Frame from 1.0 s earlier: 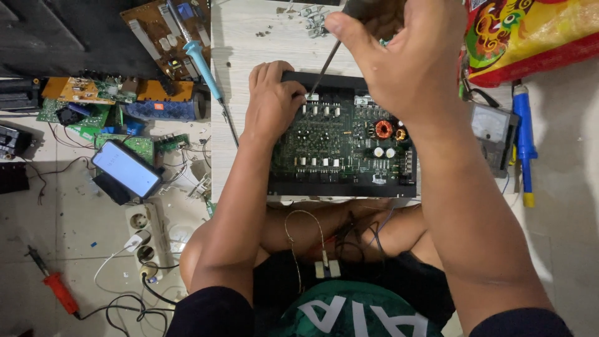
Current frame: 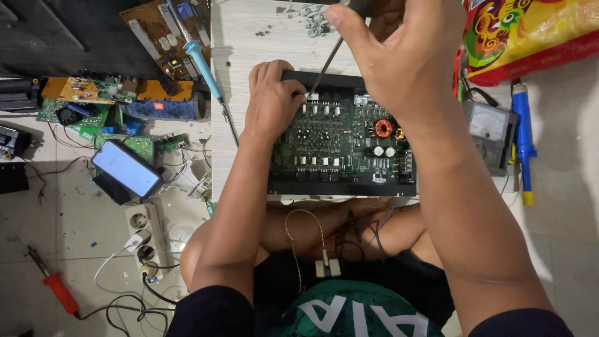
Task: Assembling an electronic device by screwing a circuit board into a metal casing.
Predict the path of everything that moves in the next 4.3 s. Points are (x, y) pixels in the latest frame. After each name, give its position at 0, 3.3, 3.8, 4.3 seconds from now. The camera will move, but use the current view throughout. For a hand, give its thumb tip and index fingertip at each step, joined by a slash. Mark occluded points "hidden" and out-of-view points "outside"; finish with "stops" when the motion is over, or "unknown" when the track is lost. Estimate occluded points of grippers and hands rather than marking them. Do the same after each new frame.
long screwdriver with black and yellow handle: (344, 30) hidden (544, 97) (503, 95)
left hand: (304, 98)/(301, 91) (298, 95)/(298, 93) (293, 103)/(314, 82) (376, 133)/(377, 131)

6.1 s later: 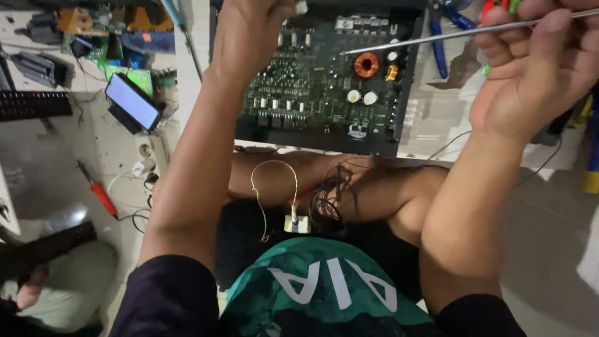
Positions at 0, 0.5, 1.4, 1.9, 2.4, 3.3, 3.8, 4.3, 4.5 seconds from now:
long screwdriver with black and yellow handle: (571, 16) (586, 17) (569, 11) (585, 8) (580, 11) outside outside outside outside
left hand: (286, 8)/(284, 12) (297, 11)/(295, 14) (288, 6)/(289, 21) (294, 8)/(294, 18) (292, 15)/(291, 11) (299, 26)/(297, 30) (295, 27)/(292, 37) (292, 23)/(287, 32) (292, 22)/(286, 30)
right hand: (559, 18)/(554, 11) (566, 17)/(566, 7) (532, 16)/(538, 1) (544, 11)/outside (521, 17)/outside outside outside outside outside

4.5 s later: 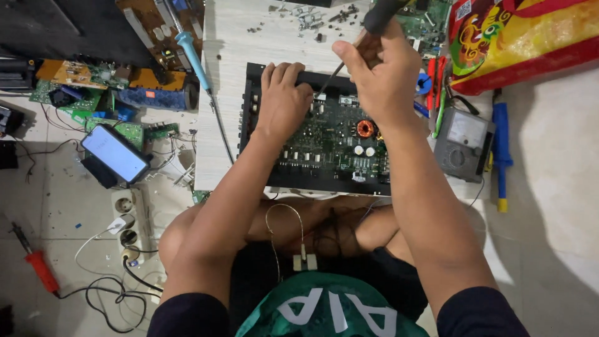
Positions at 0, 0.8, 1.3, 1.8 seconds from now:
right hand: (338, 45)/(353, 42) (348, 44)/(354, 48) (357, 39)/(357, 37) (346, 42)/(351, 33)

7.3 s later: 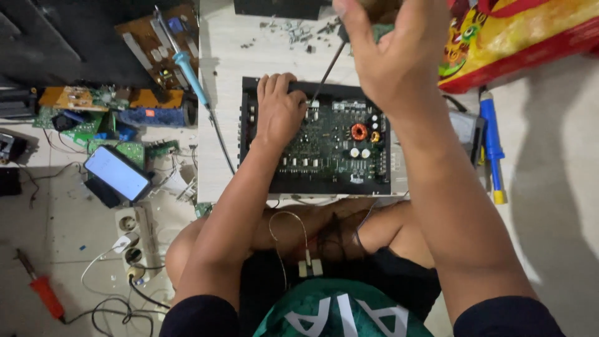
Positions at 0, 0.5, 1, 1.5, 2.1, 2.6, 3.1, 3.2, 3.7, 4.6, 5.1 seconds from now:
long screwdriver with black and yellow handle: (343, 43) (344, 44) (346, 46) (465, 132) (521, 104) (513, 106) (498, 105) (465, 115) (421, 129) (430, 164) (381, 174)
small silver metal clamp: hidden hidden hidden hidden hidden hidden (296, 100) (290, 137) (289, 167) (281, 171) (291, 176)
left hand: (305, 102)/(302, 102) (304, 101)/(302, 101) (303, 100)/(301, 101) (343, 172)/(342, 174) (303, 62)/(304, 53) (274, 27)/(284, 31) (290, 100)/(291, 96) (288, 134)/(289, 131) (277, 162)/(283, 164) (266, 165)/(274, 169) (270, 168)/(278, 179)

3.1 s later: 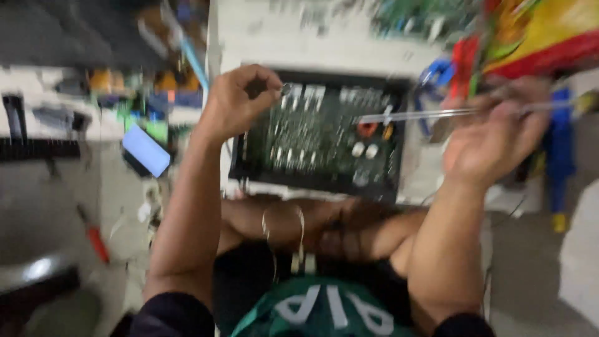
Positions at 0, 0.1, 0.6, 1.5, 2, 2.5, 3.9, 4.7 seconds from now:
long screwdriver with black and yellow handle: (543, 106) (497, 116) (444, 127) (424, 178) (334, 190) (325, 186) (297, 170) (364, 149)
small silver metal clamp: (283, 91) (274, 131) (278, 162) (272, 165) (286, 171) (285, 170) (283, 167) hidden
left hand: (275, 91)/(277, 87) (271, 129)/(273, 125) (266, 156)/(272, 158) (258, 157)/(266, 162) (266, 159)/(272, 172) (262, 161)/(275, 171) (264, 162)/(265, 171) (275, 148)/(274, 157)
right hand: (504, 106)/(520, 88) (499, 112)/(494, 104) (469, 129)/(447, 116) (418, 169)/(415, 164) (301, 176)/(308, 170) (294, 177)/(298, 170) (267, 168)/(277, 168) (381, 148)/(372, 153)

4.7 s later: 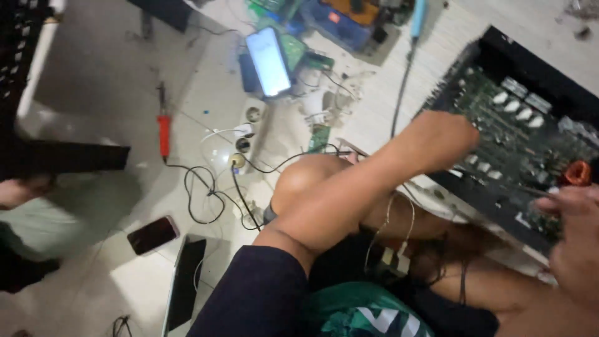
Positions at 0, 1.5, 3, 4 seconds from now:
long screwdriver with black and yellow handle: (552, 196) outside outside outside
left hand: (449, 143)/(443, 152) (442, 149)/(436, 160) (446, 147)/(436, 160) (436, 147)/(430, 160)
right hand: (585, 207)/(561, 204) (581, 197)/(589, 188) (557, 176)/(596, 190) (571, 176)/(580, 187)

